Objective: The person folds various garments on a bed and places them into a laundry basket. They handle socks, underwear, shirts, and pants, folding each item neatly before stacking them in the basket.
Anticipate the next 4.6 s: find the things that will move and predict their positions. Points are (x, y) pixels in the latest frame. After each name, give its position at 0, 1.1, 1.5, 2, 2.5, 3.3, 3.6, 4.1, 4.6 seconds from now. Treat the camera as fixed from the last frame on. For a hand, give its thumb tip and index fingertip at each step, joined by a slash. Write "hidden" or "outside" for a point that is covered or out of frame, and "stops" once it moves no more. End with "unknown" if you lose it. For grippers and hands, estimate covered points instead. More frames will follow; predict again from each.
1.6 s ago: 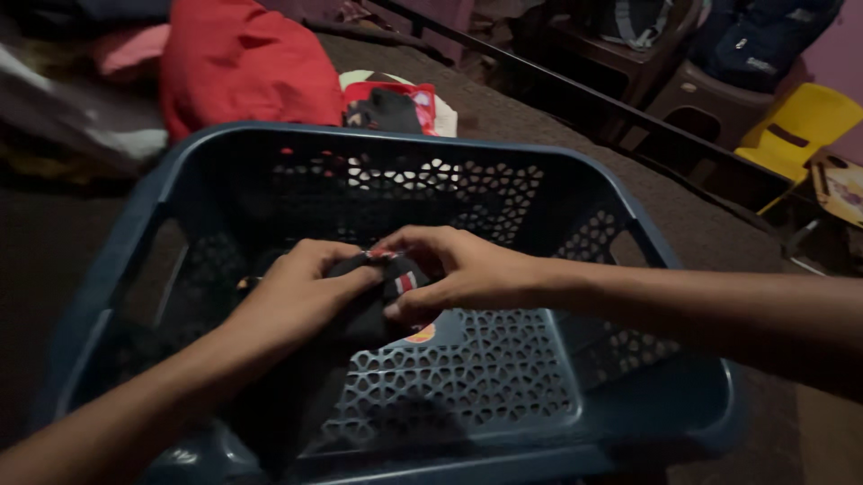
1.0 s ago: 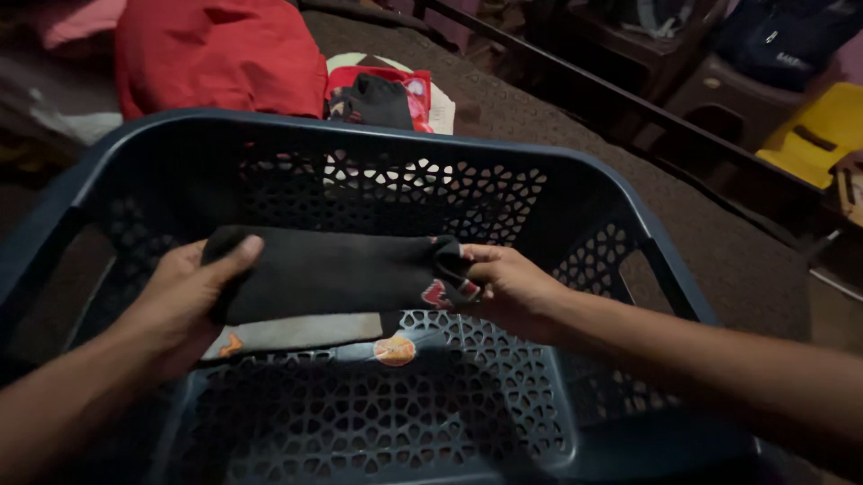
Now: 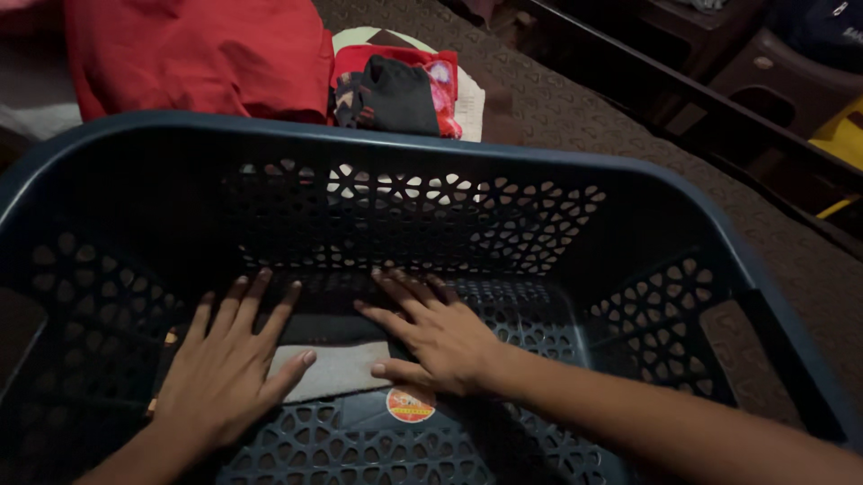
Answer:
black socks with red logo: (324, 318) (343, 299) stops
pair of dark socks, black and navy: (388, 97) (388, 97) (388, 97) (377, 55) (236, 306) (272, 450) (310, 396) (369, 445) (315, 450)
left hand: (308, 352)/(290, 275) (333, 112)/(307, 99) (320, 106)/(296, 138) (324, 96)/(301, 127) (231, 235)/(236, 150) (286, 381)/(315, 322) (292, 294)/(312, 292) (281, 349)/(306, 359) (264, 322)/(312, 292)
right hand: (372, 370)/(361, 300) (375, 119)/(372, 80) (399, 158)/(386, 36) (389, 110)/(383, 59) (367, 322)/(288, 247) (307, 481)/(331, 318) (376, 346)/(369, 339) (448, 350)/(420, 334) (434, 406)/(398, 372)

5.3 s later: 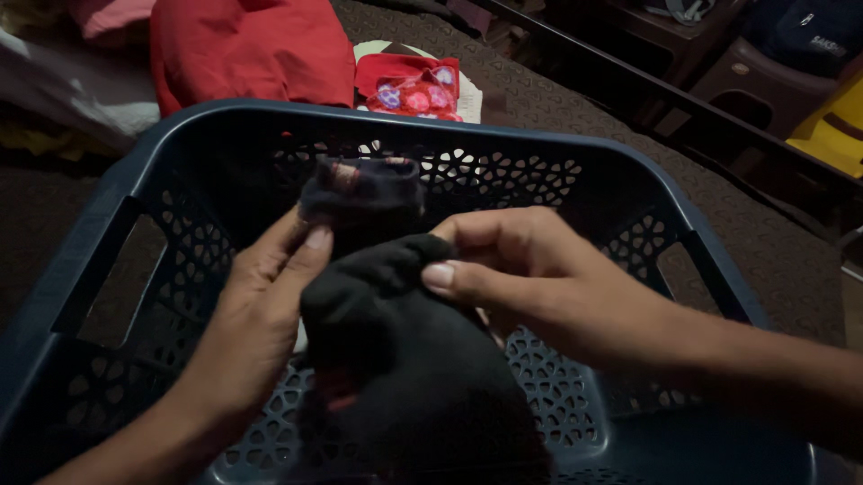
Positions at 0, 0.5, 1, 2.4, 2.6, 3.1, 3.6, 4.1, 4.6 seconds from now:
pair of dark socks, black and navy: (394, 330) (411, 292) (414, 331) (371, 433) (373, 429) hidden hidden hidden hidden
red fuzzy heart-patterned socks: (414, 93) (414, 93) (414, 93) (414, 93) (414, 93) (414, 93) (414, 93) (398, 103) (387, 79)
left hand: (319, 236)/(363, 215) (359, 222)/(409, 234) (393, 298)/(425, 315) (336, 473)/(367, 389) (325, 470)/(367, 385) (362, 159)/(365, 96) (354, 127)/(322, 96) (368, 125)/(314, 135) (371, 128)/(325, 116)
right hand: (441, 279)/(420, 292) (471, 210)/(452, 215) (444, 283)/(423, 211) (429, 469)/(393, 389) (438, 456)/(403, 390) (417, 204)/(408, 138) (396, 117)/(409, 6) (418, 143)/(415, 120) (406, 58)/(418, 56)

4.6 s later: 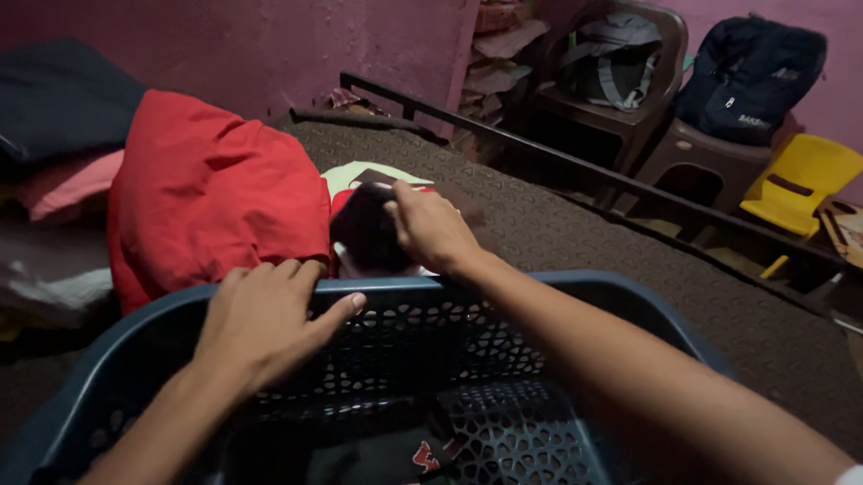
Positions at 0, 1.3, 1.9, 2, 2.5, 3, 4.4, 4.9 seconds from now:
red fuzzy heart-patterned socks: (369, 229) outside outside outside (510, 455) stops
small folded red garment: (341, 202) (341, 202) (341, 202) (341, 202) (341, 202) (365, 213) (421, 353) (471, 416)
left hand: (357, 296)/(309, 280) outside/(478, 470) outside/(491, 463) outside/(488, 424) (321, 250)/(301, 278) (359, 262)/(338, 242) (398, 334)/(393, 335) (435, 441)/(418, 419)
right hand: (387, 209)/(399, 205) outside/(516, 465) outside/(491, 461) outside/(488, 429) (392, 260)/(397, 240) (374, 252)/(357, 187) (479, 409)/(465, 374) (541, 442)/(491, 407)

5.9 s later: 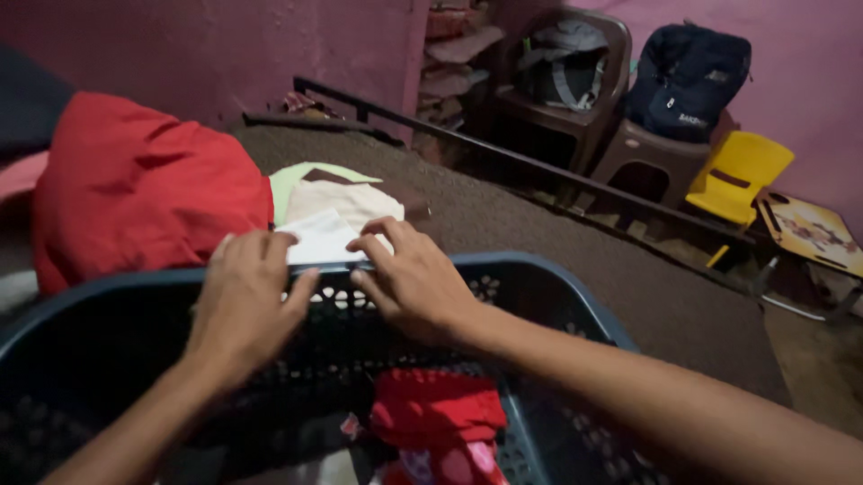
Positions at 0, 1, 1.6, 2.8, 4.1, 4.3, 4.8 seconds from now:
white handkerchief: (321, 238) (313, 238) (309, 237) (435, 344) outside outside outside
left hand: (321, 275)/(294, 241) (309, 270)/(306, 290) (298, 269)/(287, 277) (405, 321)/(393, 279) outside outside outside/(380, 481)
right hand: (356, 282)/(355, 249) (339, 272)/(362, 248) (333, 274)/(315, 258) (427, 270)/(409, 242) outside outside outside

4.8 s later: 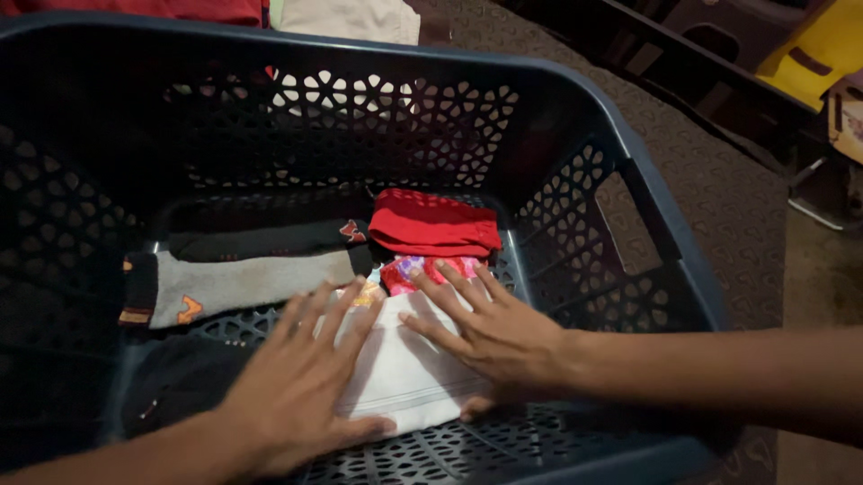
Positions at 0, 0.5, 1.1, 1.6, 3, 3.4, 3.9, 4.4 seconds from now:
white handkerchief: (405, 366) (391, 344) hidden hidden hidden (409, 368) stops
folded cream garment: (345, 18) (345, 18) (345, 18) (340, 34) outside (324, 34) (322, 243) (304, 268)
left hand: (397, 407)/(380, 280) (353, 359)/(384, 280) (267, 71)/(250, 74) (289, 93)/(274, 96) outside outside/(229, 29) (179, 223)/(153, 193) (222, 249)/(194, 226)
right hand: (465, 418)/(402, 316) (443, 366)/(385, 320) (329, 61)/(363, 21) (359, 66)/(389, 72) outside (440, 54)/(381, 4) (437, 233)/(393, 218) (409, 213)/(415, 211)

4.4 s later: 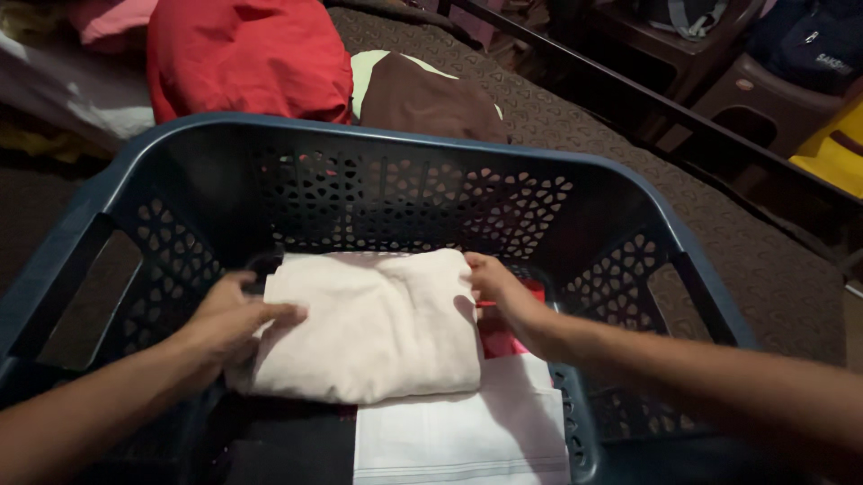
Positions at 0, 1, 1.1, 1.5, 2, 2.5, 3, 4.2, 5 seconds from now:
folded cream garment: (367, 326) (334, 328) (331, 326) (367, 236) (367, 236) (367, 236) (367, 236) (367, 236) hidden
brown garment: (429, 104) (429, 104) (429, 104) (429, 104) (429, 104) (429, 104) (418, 104) (443, 196) (363, 375)
left hand: (291, 302)/(265, 278) (324, 318)/(308, 261) (326, 315)/(310, 258) (368, 188)/(360, 111) (324, 161)/(327, 161) (399, 161)/(369, 166) (404, 134)/(392, 144) (391, 93)/(419, 122) (346, 315)/(343, 326)
right hand: (461, 277)/(464, 274) (359, 368)/(362, 282) (361, 365)/(366, 281) (376, 216)/(373, 162) (400, 145)/(404, 150) (399, 176)/(422, 111) (405, 154)/(426, 96) (645, 20)/(544, 65) (623, 260)/(549, 279)

